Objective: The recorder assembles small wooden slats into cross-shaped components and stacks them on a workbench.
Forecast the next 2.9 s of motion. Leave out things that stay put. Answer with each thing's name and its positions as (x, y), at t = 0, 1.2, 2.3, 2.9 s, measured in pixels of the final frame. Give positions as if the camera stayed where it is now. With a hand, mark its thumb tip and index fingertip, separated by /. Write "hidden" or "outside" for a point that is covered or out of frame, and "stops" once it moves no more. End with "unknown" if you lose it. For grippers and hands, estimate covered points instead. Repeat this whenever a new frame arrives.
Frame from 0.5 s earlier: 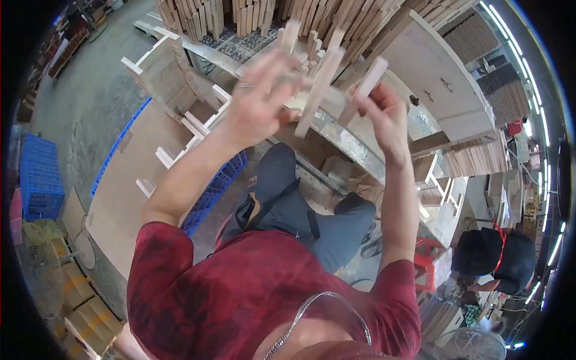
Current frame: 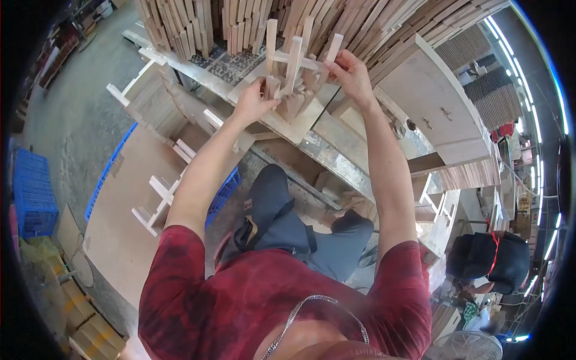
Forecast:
wooden slat cross assembly: (298, 61) (288, 74) hidden hidden
stack of wooden cross assemblies: (292, 92) (289, 86) (271, 77) (286, 84)
left hand: (275, 101)/(263, 79) (277, 99)/(262, 82) (236, 69)/(243, 73) (243, 63)/(264, 79)
right hand: (326, 63)/(327, 58) (302, 86)/(314, 89) (272, 109)/(301, 94) (284, 107)/(307, 97)

